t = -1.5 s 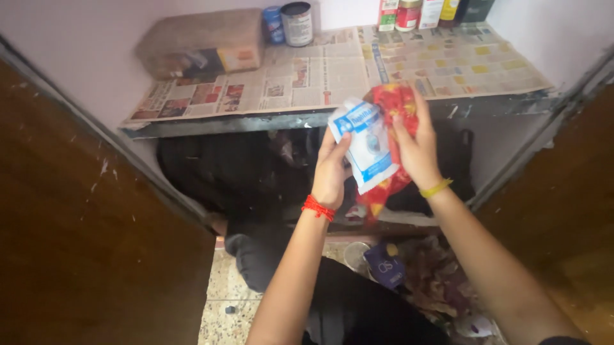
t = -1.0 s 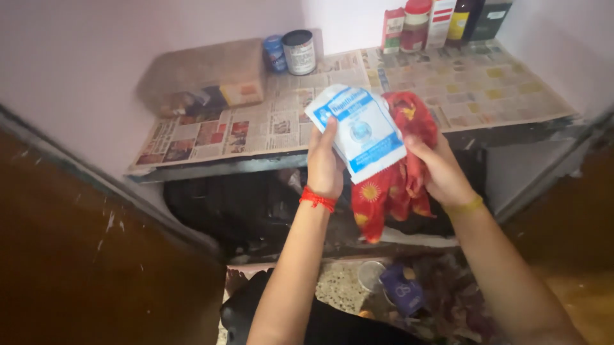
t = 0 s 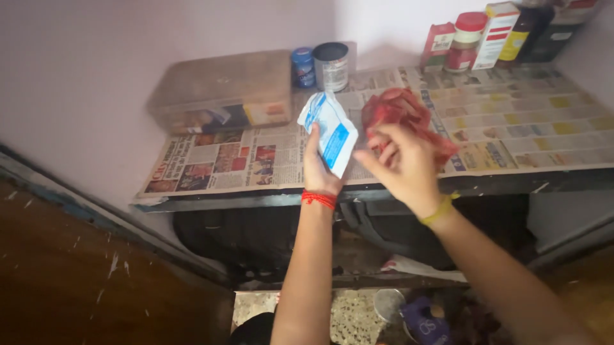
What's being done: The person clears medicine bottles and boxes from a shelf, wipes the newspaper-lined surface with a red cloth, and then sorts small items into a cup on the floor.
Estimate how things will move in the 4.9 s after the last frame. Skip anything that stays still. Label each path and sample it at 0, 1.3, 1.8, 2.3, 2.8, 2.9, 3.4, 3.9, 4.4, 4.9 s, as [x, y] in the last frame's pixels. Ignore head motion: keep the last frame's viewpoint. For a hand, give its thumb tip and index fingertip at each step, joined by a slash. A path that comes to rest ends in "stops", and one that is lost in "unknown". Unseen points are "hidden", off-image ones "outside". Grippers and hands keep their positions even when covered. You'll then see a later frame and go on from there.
white and blue packet: [330, 131] [161, 147] [178, 135] [182, 138] [178, 128] [178, 128] [178, 128] hidden hidden hidden
left hand: [316, 124]/[333, 116] [137, 180]/[122, 177] [136, 178]/[107, 168] [149, 187]/[135, 172] [174, 185]/[138, 172] [186, 186]/[152, 172] [387, 256]/[389, 241] [418, 309]/[424, 298] [415, 334]/[413, 324] [411, 329]/[409, 324]
right hand: [362, 149]/[375, 132] [154, 175]/[143, 159] [163, 181]/[151, 164] [168, 180]/[158, 168] [141, 176]/[137, 170] [156, 182]/[150, 176] [395, 240]/[394, 237] [482, 327]/[483, 318] [419, 332]/[419, 322] [420, 337]/[426, 321]

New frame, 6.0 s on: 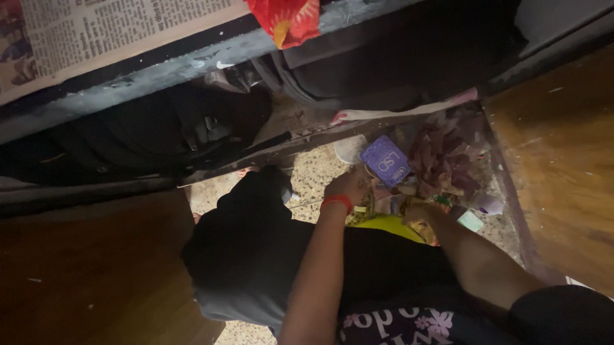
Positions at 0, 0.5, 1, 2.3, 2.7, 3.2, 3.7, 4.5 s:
red patterned cloth: [285, 21] [285, 21] [285, 21] [285, 21] [285, 21] [285, 21] outside [191, 120]
purple LSD perfume box: [386, 161] [386, 161] [390, 156] [393, 152] [374, 180] [243, 285] [207, 197] [241, 214]
left hand: [369, 185]/[362, 174] [365, 191]/[355, 187] [361, 197]/[352, 189] [347, 162]/[333, 153] [344, 169]/[342, 149] [193, 192]/[261, 156] [156, 182]/[205, 148] [203, 173]/[250, 133]
right hand: [393, 184]/[395, 186] [397, 175]/[396, 180] [395, 171]/[391, 173] [405, 163]/[401, 168] [415, 175]/[399, 141] [242, 253]/[225, 187] outside [168, 198]/[142, 142]

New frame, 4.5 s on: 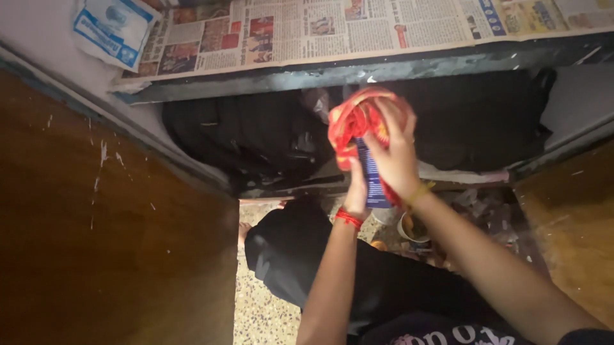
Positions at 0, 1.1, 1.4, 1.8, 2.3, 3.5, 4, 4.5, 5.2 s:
red patterned cloth: [363, 120] [429, 176] [439, 147] [425, 124] [394, 149] [586, 63] outside outside outside
purple LSD perfume box: [374, 177] [395, 162] [397, 168] [396, 178] [393, 172] [447, 92] outside outside outside
left hand: [348, 156]/[376, 145] [383, 157]/[391, 147] [390, 160]/[401, 151] [406, 180]/[397, 155] [409, 183]/[397, 162] [429, 100]/[414, 73] outside outside outside
right hand: [362, 139]/[374, 104] [429, 190]/[429, 170] [404, 178]/[409, 148] [406, 140]/[409, 112] [398, 148]/[396, 129] outside outside outside outside

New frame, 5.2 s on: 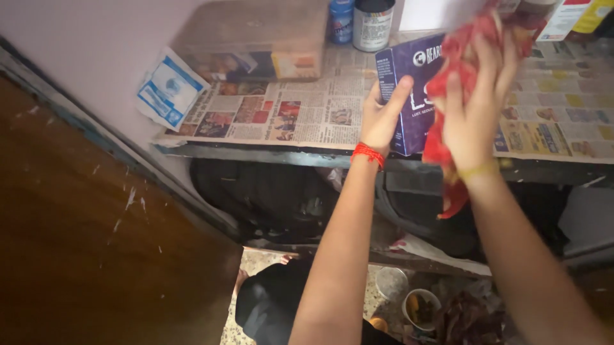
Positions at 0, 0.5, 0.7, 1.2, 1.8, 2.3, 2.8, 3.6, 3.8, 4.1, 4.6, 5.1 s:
red patterned cloth: [462, 91] [450, 69] [478, 101] [520, 105] stops
purple LSD perfume box: [414, 94] [411, 90] [421, 82] [415, 92] [457, 38] [420, 13] [405, 3] outside outside outside [419, 19] [419, 19]
left hand: [408, 81]/[408, 75] [403, 79]/[410, 72] [399, 75]/[405, 72] [395, 78]/[404, 73] [359, 88]/[382, 72] [357, 94]/[383, 77] [355, 88]/[383, 73] [350, 88]/[372, 74] [350, 86]/[371, 73] [351, 85]/[373, 72] [346, 88]/[373, 76] [359, 90]/[376, 78]
right hand: [446, 84]/[467, 51] [431, 84]/[446, 51] [475, 72]/[493, 41] [435, 91]/[442, 25] [483, 26]/outside [445, 18]/outside [448, 7]/outside [400, 59]/[408, 39] [419, 40]/[427, 35] [403, 53]/[416, 39] [382, 80]/[383, 65] [475, 86]/[493, 62]

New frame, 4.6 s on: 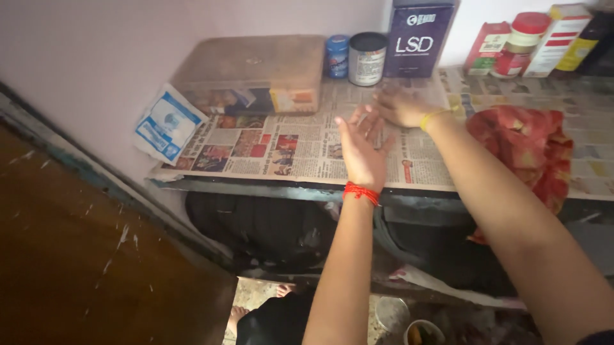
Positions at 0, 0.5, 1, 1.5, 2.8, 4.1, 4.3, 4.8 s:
red patterned cloth: [526, 151] [526, 151] [432, 89] [371, 137] [388, 186] [260, 151] [382, 181] outside
left hand: [337, 119]/[365, 105] [351, 121]/[367, 107] [294, 109]/[290, 104] [290, 137]/[268, 124] [309, 153]/[291, 130] [190, 149]/[196, 142] [229, 148]/[221, 140] [424, 203]/[393, 158]
right hand: [374, 108]/[375, 92] [467, 114]/[484, 91] [415, 101]/[416, 45] [328, 144]/[318, 120] [361, 182]/[350, 167] [239, 159]/[229, 146] [353, 164]/[340, 153] [604, 183]/[585, 151]

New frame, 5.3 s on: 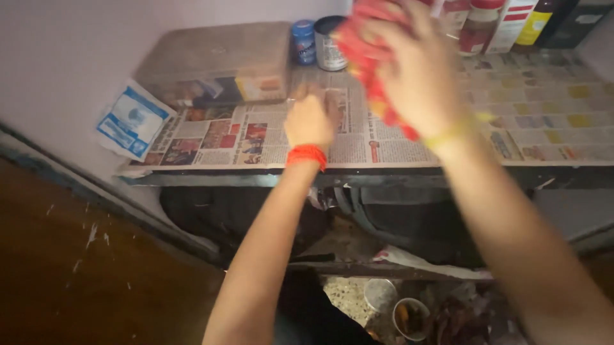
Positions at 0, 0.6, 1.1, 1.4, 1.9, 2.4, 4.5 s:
red patterned cloth: [376, 58] [356, 88] [540, 74] [611, 133] [439, 107] [305, 101] hidden
left hand: [334, 99]/[326, 97] [314, 121]/[299, 101] [323, 120]/[302, 100] [319, 113]/[296, 94] [364, 135]/[385, 123] [215, 152]/[284, 124] unknown
right hand: [391, 62]/[371, 27] [342, 95]/[332, 84] [511, 74]/[510, 67] [589, 93]/[583, 79] [449, 123]/[429, 83] [305, 123]/[286, 110] unknown

